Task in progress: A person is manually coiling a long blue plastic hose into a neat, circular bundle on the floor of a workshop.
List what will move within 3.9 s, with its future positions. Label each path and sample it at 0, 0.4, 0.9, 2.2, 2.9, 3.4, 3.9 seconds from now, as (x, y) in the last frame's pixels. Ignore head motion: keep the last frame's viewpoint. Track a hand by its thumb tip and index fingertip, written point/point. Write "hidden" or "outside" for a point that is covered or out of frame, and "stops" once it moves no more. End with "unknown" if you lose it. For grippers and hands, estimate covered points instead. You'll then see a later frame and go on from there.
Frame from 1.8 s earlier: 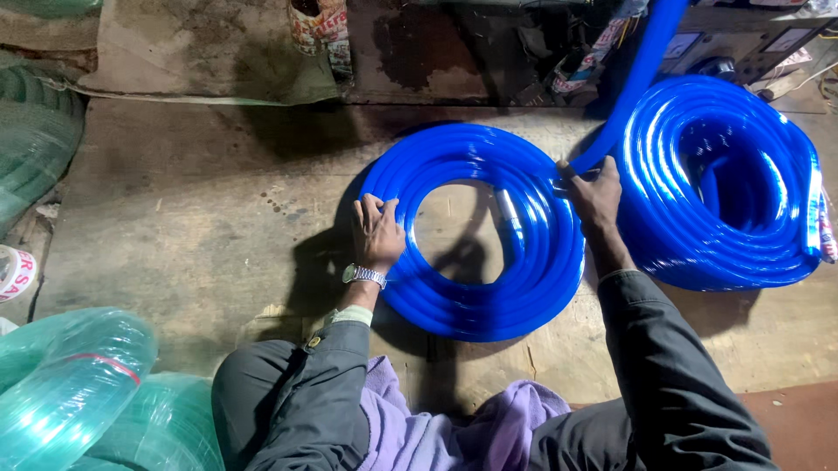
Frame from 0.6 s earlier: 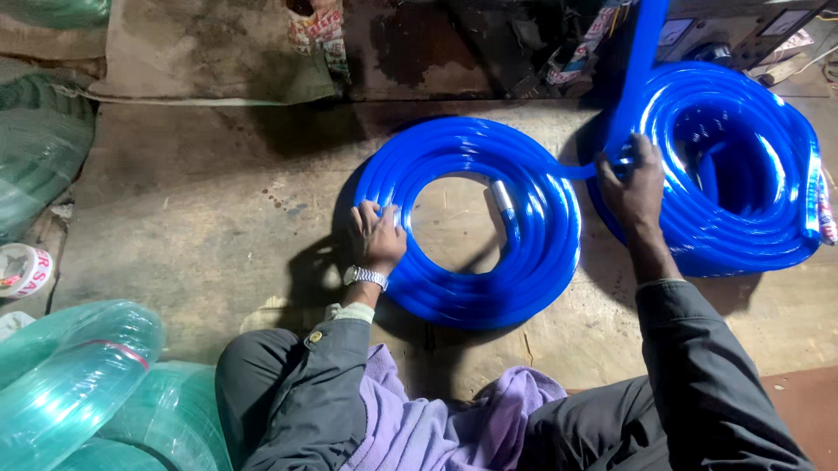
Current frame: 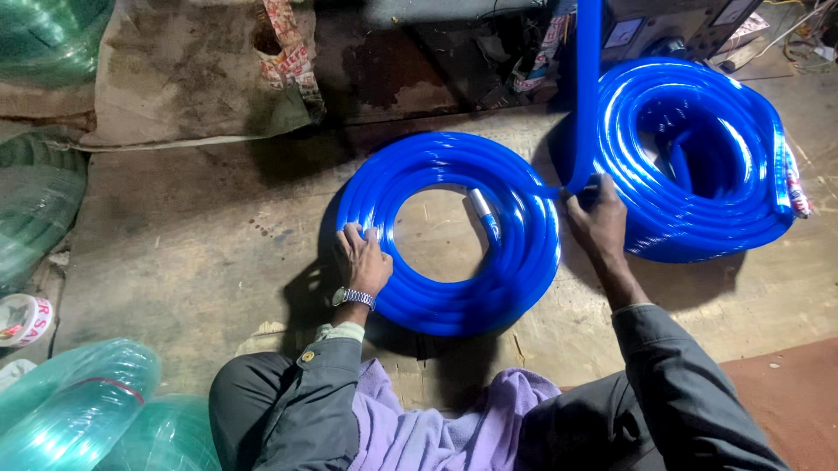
long blue plastic hose with metal tip: (446, 167) (452, 168) (466, 154) (472, 179) (472, 183) (454, 179) (413, 167)
left hand: (381, 256)/(376, 233) (389, 237)/(387, 226) (537, 181)/(515, 153) (446, 185)/(469, 209) (482, 235)/(467, 272) (443, 249)/(435, 283) (394, 282)/(400, 279)
right hand: (566, 194)/(583, 181) (538, 223)/(560, 217) (513, 247)/(528, 237) (551, 232)/(551, 238) (540, 239)/(551, 227) (525, 247)/(545, 241) (513, 245)/(532, 230)

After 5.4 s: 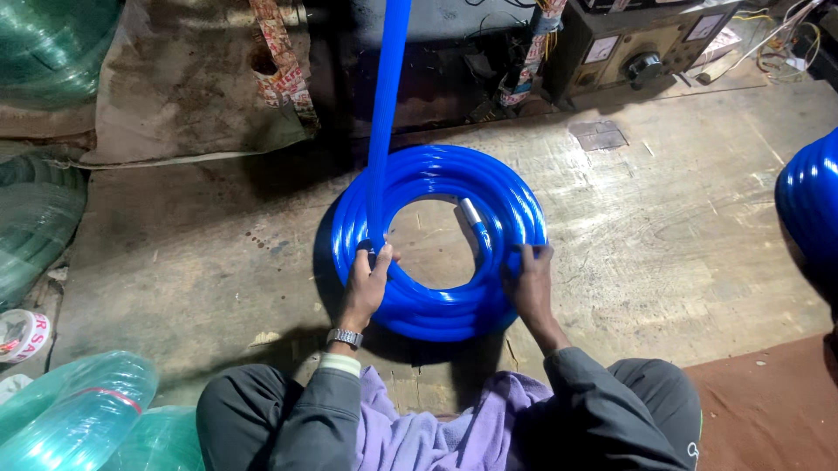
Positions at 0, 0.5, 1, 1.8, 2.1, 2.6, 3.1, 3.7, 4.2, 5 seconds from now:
long blue plastic hose with metal tip: (439, 179) (445, 178) (441, 179) (435, 181) (429, 182) (429, 182) (426, 184) stops
left hand: (387, 241)/(390, 253) (382, 229)/(365, 222) (370, 225)/(356, 228) (371, 229)/(355, 218) (375, 230)/(361, 223) (376, 232)/(362, 218) (374, 235)/(363, 217) (371, 239)/(364, 225) (373, 238)/(366, 224) (372, 241)/(377, 222)
right hand: (502, 269)/(513, 247) (465, 310)/(466, 294) (466, 306)/(468, 296) (479, 282)/(484, 289) (446, 311)/(444, 297) (444, 310)/(445, 299) (426, 309)/(425, 295) (427, 309)/(424, 301) (393, 291)/(393, 278) (434, 103)/(425, 77)

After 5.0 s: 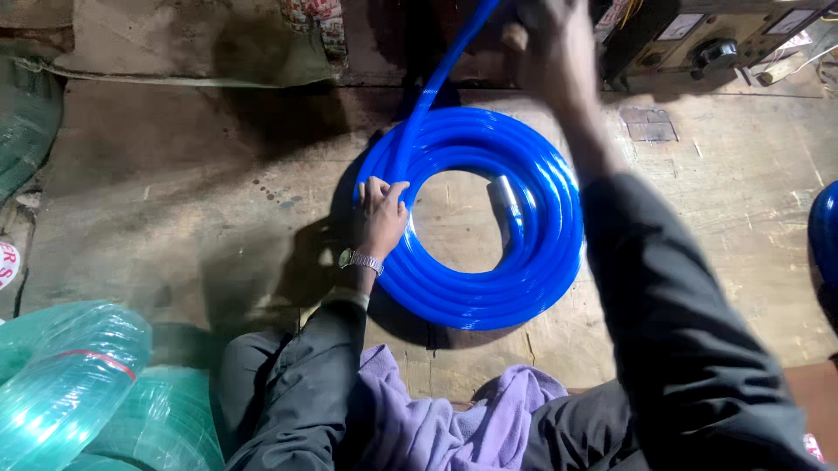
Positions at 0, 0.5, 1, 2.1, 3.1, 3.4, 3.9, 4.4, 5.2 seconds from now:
left hand: (396, 204)/(405, 184) (397, 205)/(403, 189) (395, 205)/(402, 188) (393, 205)/(400, 186) (398, 206)/(402, 191) (394, 207)/(399, 192) (385, 199)/(394, 181) (402, 228)/(401, 205) (401, 219)/(403, 198)

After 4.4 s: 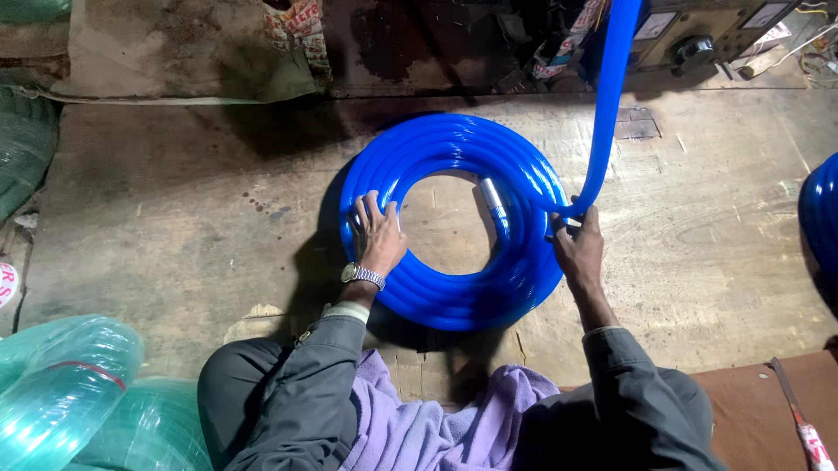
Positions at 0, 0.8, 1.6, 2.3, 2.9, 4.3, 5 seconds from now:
long blue plastic hose with metal tip: (450, 154) (460, 153) (464, 155) (467, 155) (472, 157) (460, 153) (465, 154)
left hand: (395, 232)/(394, 210) (393, 224)/(395, 204) (405, 244)/(421, 238) (409, 259)/(414, 259) (473, 256)/(474, 231) (395, 188)/(393, 181) (414, 192)/(394, 193)
right hand: (551, 210)/(572, 201) (545, 243)/(571, 230) (549, 244)/(567, 233) (548, 248)/(567, 227) (535, 255)/(550, 227) (516, 234)/(536, 224) (483, 268)/(489, 251)

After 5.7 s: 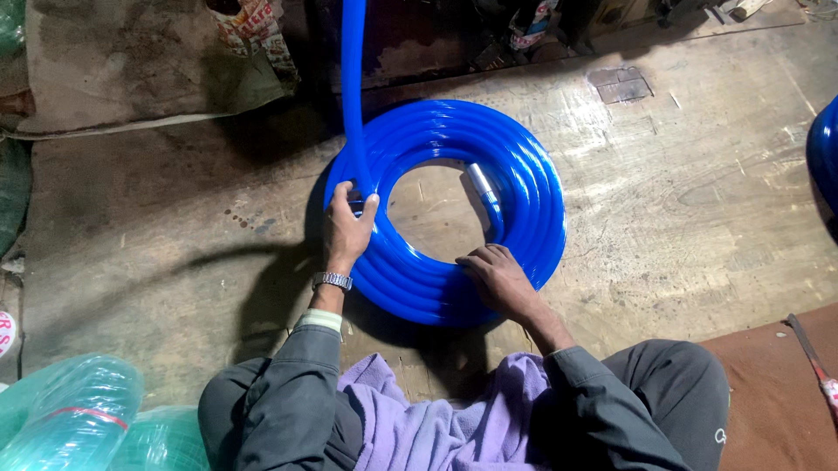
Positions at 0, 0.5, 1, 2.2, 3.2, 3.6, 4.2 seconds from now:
long blue plastic hose with metal tip: (443, 143) (438, 143) (432, 146) (415, 147) (408, 153) (414, 149) (415, 146)
left hand: (374, 194)/(350, 181) (381, 203)/(362, 179) (382, 210)/(370, 183) (378, 210)/(379, 200) (383, 213)/(382, 197) (376, 214)/(380, 194) (376, 215)/(379, 196)
right hand: (464, 272)/(463, 265) (459, 274)/(458, 268) (445, 280)/(441, 270) (398, 255)/(394, 240) outside (509, 73)/(522, 58) (568, 124)/(584, 101)

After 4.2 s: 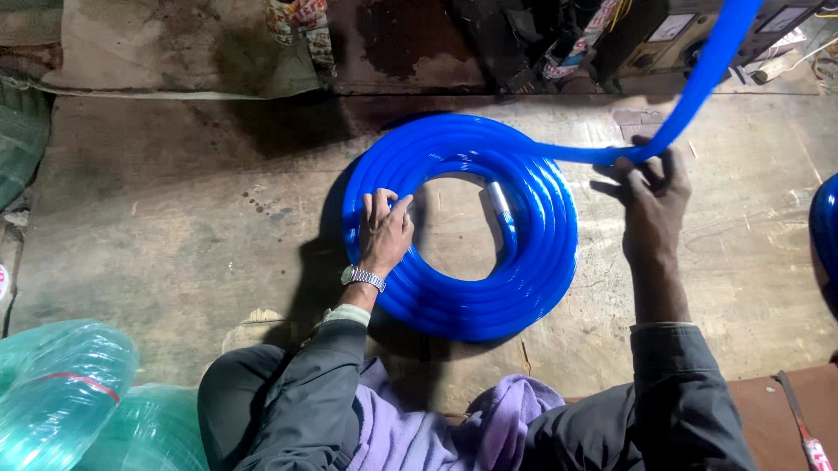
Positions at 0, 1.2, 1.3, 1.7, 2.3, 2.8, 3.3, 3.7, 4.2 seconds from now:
long blue plastic hose with metal tip: (458, 157) (459, 157) (459, 156) (462, 156) (465, 153) (467, 156) (472, 162) (473, 161) (482, 162)
left hand: (403, 219)/(409, 201) (403, 220)/(410, 203) (403, 219)/(411, 202) (403, 219)/(411, 204) (404, 218)/(411, 199) (389, 207)/(405, 193) (427, 248)/(427, 262) (416, 251)/(421, 260) (474, 217)/(463, 196)
right hand: (620, 158)/(637, 139) (566, 204)/(580, 190) (566, 206)/(582, 193) (598, 211)/(613, 204) (562, 222)/(580, 216) (559, 244)/(577, 226) (549, 264)/(566, 246) (550, 266)/(566, 253) (546, 273)/(556, 257)

